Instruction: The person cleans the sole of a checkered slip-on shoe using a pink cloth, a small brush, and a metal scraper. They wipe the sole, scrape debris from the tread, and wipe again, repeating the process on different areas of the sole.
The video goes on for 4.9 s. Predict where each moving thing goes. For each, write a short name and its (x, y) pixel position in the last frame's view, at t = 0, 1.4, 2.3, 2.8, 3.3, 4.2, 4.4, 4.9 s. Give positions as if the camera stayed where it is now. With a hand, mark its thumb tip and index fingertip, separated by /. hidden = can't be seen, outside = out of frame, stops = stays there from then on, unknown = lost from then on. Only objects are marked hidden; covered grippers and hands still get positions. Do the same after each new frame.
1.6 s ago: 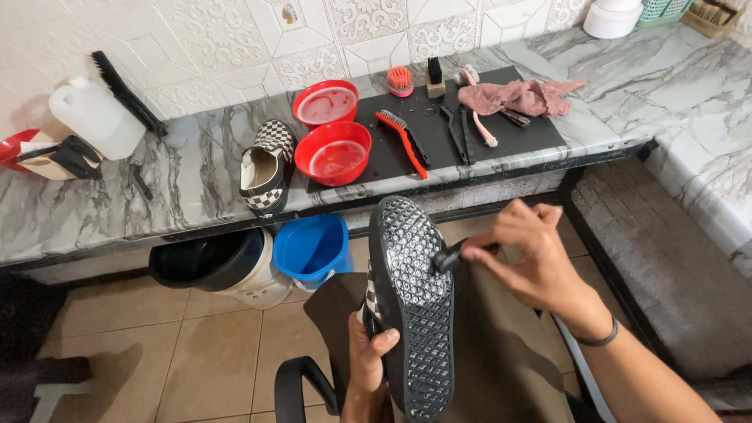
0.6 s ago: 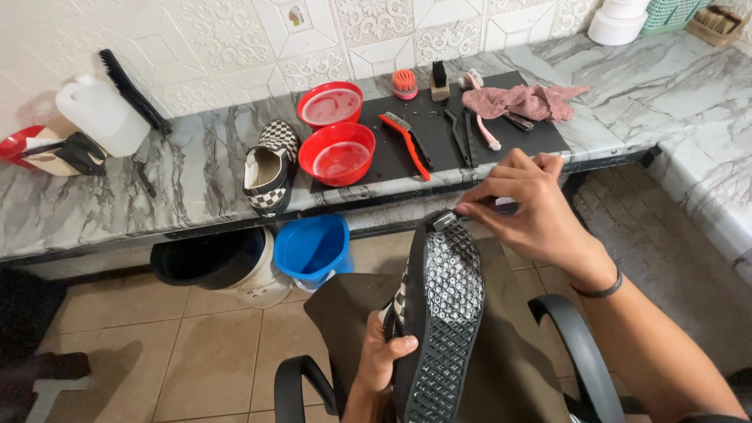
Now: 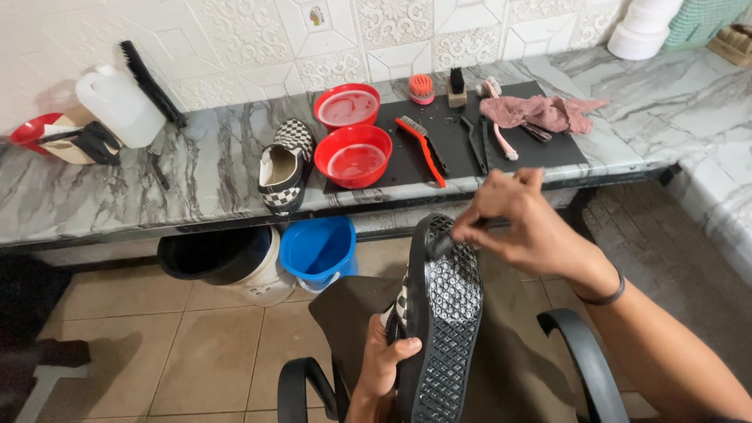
checkered slip-on shoe: (437, 317) (381, 292) (395, 298) (393, 295) (393, 299) stops
small black brush: (468, 233) (377, 137) (447, 274) (454, 270) (446, 296) (444, 315) (444, 278) (457, 269)
left hand: (421, 335)/(418, 338) (373, 306)/(374, 303) (394, 317)/(392, 321) (392, 317)/(390, 318) (392, 317)/(391, 312) (381, 318)/(378, 315) (381, 318)/(373, 309) (384, 316)/(379, 315)
right hand: (460, 236)/(460, 232) (402, 135)/(381, 130) (443, 275)/(445, 279) (446, 275)/(448, 276) (443, 291)/(444, 295) (442, 310)/(441, 314) (445, 279)/(449, 281) (450, 284)/(450, 286)

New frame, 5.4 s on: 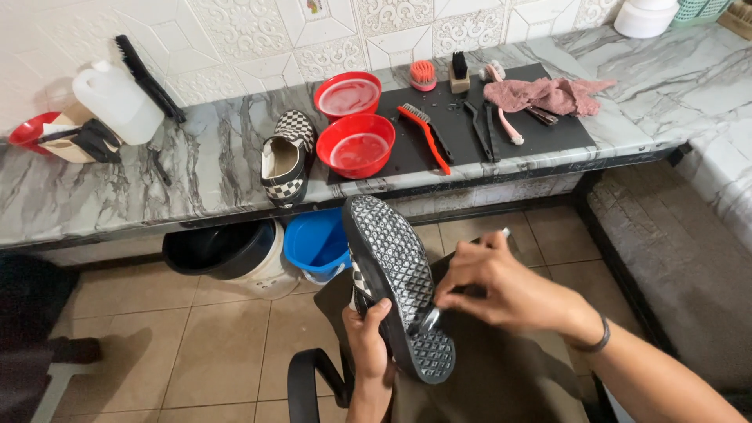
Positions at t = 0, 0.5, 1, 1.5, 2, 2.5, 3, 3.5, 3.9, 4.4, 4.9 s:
checkered slip-on shoe: (395, 288) (383, 285) (386, 282) (390, 286) (373, 279) (342, 283) (342, 286) (338, 295) (327, 286) (342, 283) (341, 282)
small black brush: (444, 304) (443, 319) (453, 271) (448, 298) (449, 332) (463, 249) (389, 97) (366, 80) (386, 132) (471, 278) (454, 292)
left hand: (386, 301)/(385, 296) (380, 301)/(379, 290) (379, 303)/(374, 288) (378, 300)/(371, 289) (375, 299)/(368, 280) (346, 307)/(341, 296) (346, 303)/(339, 310) (341, 311)/(326, 326) (332, 300)/(321, 314) (346, 304)/(341, 293) (355, 309)/(353, 303)
right hand: (437, 302)/(438, 303) (442, 310)/(442, 312) (445, 284)/(446, 287) (444, 300)/(442, 302) (442, 324)/(443, 328) (455, 250)/(458, 252) (413, 102)/(397, 90) (384, 83)/(372, 74) (403, 123)/(386, 108) (468, 271)/(464, 272) (444, 308)/(445, 305)

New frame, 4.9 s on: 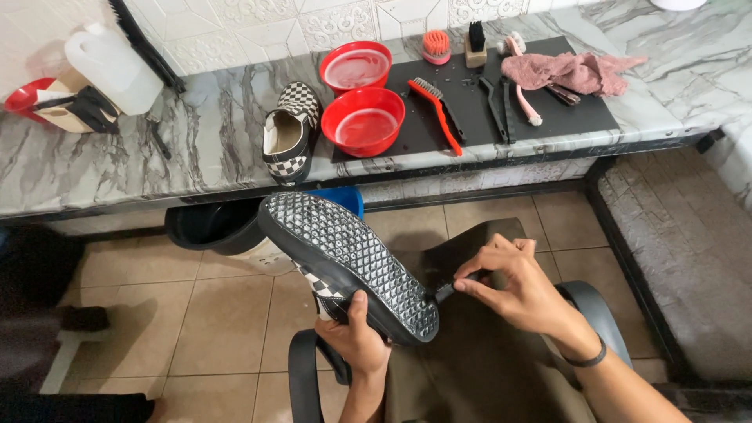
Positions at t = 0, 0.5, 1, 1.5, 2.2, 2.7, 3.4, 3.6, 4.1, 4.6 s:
checkered slip-on shoe: (347, 267) (346, 266) (358, 265) (372, 265) (380, 265) (371, 264) (345, 262) (346, 261) (343, 264) (376, 264)
small black brush: (463, 282) (458, 310) (456, 280) (458, 296) (454, 250) (454, 313) (467, 289) (455, 313) (476, 275) (452, 313)
left hand: (360, 295)/(358, 289) (358, 291)/(361, 290) (362, 286)/(364, 280) (367, 283)/(366, 266) (378, 282)/(376, 267) (370, 282)/(370, 269) (355, 288)/(356, 285) (354, 288)/(353, 284) (344, 287)/(336, 284) (369, 280)/(370, 274)
right hand: (452, 298)/(453, 295) (447, 313)/(450, 313) (447, 292)/(450, 293) (445, 301)/(446, 298) (444, 272)/(446, 273) (442, 321)/(443, 318) (456, 303)/(458, 302) (448, 321)/(452, 319) (462, 286)/(468, 287) (442, 319)/(446, 318)

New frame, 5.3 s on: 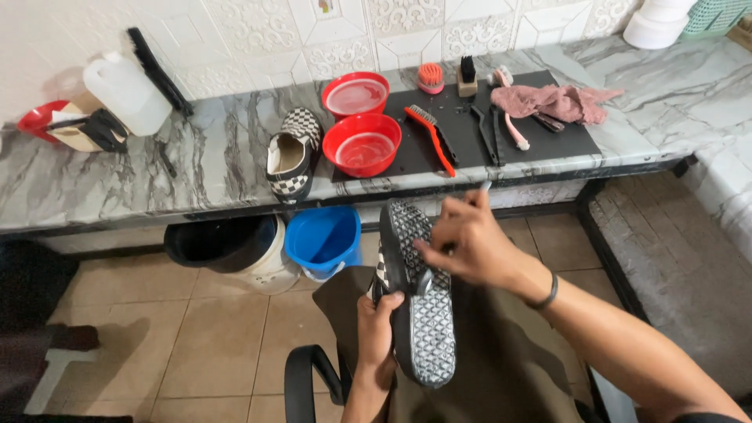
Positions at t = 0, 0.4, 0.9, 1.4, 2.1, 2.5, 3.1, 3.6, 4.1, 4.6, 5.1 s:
checkered slip-on shoe: (415, 294) (416, 292) (417, 297) (414, 295) (407, 289) (398, 282) (404, 289) (396, 285) stops
small black brush: (442, 254) (441, 237) (439, 264) (447, 263) (453, 272) (463, 246) (451, 263) (468, 245) (447, 279) (463, 267) (448, 278)
left hand: (402, 294)/(407, 297) (401, 292)/(402, 302) (402, 298)/(402, 302) (400, 297)/(392, 312) (394, 297)/(396, 301) (397, 296)/(398, 304) (401, 296)/(402, 302) (391, 293)/(395, 294) (386, 292)/(389, 291) (382, 291)/(385, 282) (386, 291)/(390, 290)
right hand: (413, 264)/(446, 273) (413, 231)/(446, 243) (413, 252)/(449, 261) (423, 249)/(455, 260) (432, 257)/(461, 268) (441, 234)/(461, 250) (431, 239)/(452, 258) (441, 233)/(463, 249) (425, 259)/(451, 276) (443, 255)/(465, 270) (425, 272)/(447, 286)

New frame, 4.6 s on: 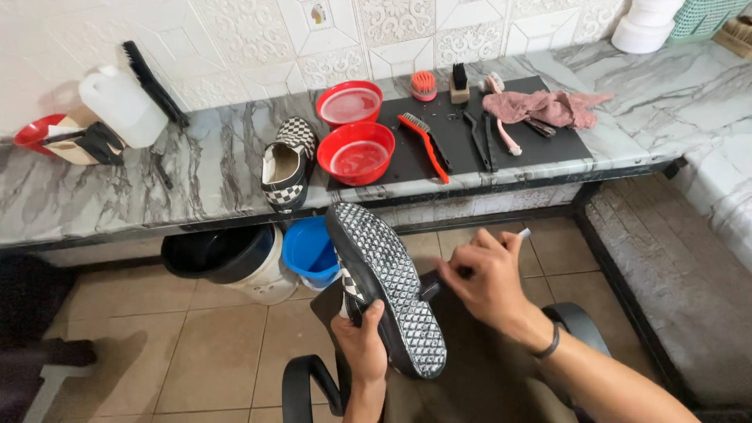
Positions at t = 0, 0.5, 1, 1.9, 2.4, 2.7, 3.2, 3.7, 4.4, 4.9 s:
checkered slip-on shoe: (383, 289) (388, 290) (384, 290) (369, 280) (362, 286) (354, 292) (359, 288) (362, 286) (383, 218) (366, 238)
small black brush: (456, 271) (441, 283) (444, 288) (454, 275) (446, 319) (467, 236) (466, 135) stops
pink cloth: (544, 108) (544, 108) (544, 108) (544, 108) (544, 108) (544, 108) (562, 89) (583, 60) (466, 241) (490, 303)
left hand: (376, 297)/(378, 288) (380, 297)/(384, 296) (377, 295)/(381, 291) (362, 295)/(362, 282) (345, 298)/(351, 291) (335, 303)/(337, 306) unknown
right hand: (436, 260)/(458, 275) (417, 278)/(440, 291) (420, 280)/(440, 292) (426, 281)/(448, 292) (421, 308)/(448, 320) (448, 228)/(465, 246) (480, 112)/(487, 95) (620, 40)/(623, 30) (452, 314)/(443, 259) (484, 317)/(485, 286)

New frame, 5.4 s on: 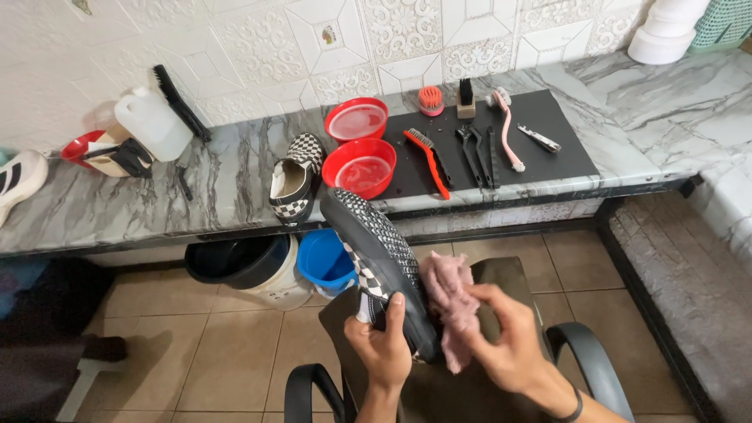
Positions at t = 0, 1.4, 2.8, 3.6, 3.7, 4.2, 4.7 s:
checkered slip-on shoe: (378, 268) (405, 283) (445, 321) (384, 265) (375, 264) (377, 262) (419, 300)
pink cloth: (451, 300) (451, 254) (464, 218) (432, 302) (442, 325) (439, 308) (451, 221)
left hand: (397, 297)/(401, 314) (413, 319)/(412, 330) (446, 342)/(419, 366) (393, 290)/(394, 298) (388, 294)/(391, 302) (397, 299)/(401, 324) (410, 314)/(391, 341)
right hand: (462, 324)/(465, 293) (453, 301)/(454, 250) (463, 227)/(469, 203) (436, 323)/(435, 298) (452, 334)/(440, 314) (450, 291)/(437, 258) (491, 228)/(492, 204)

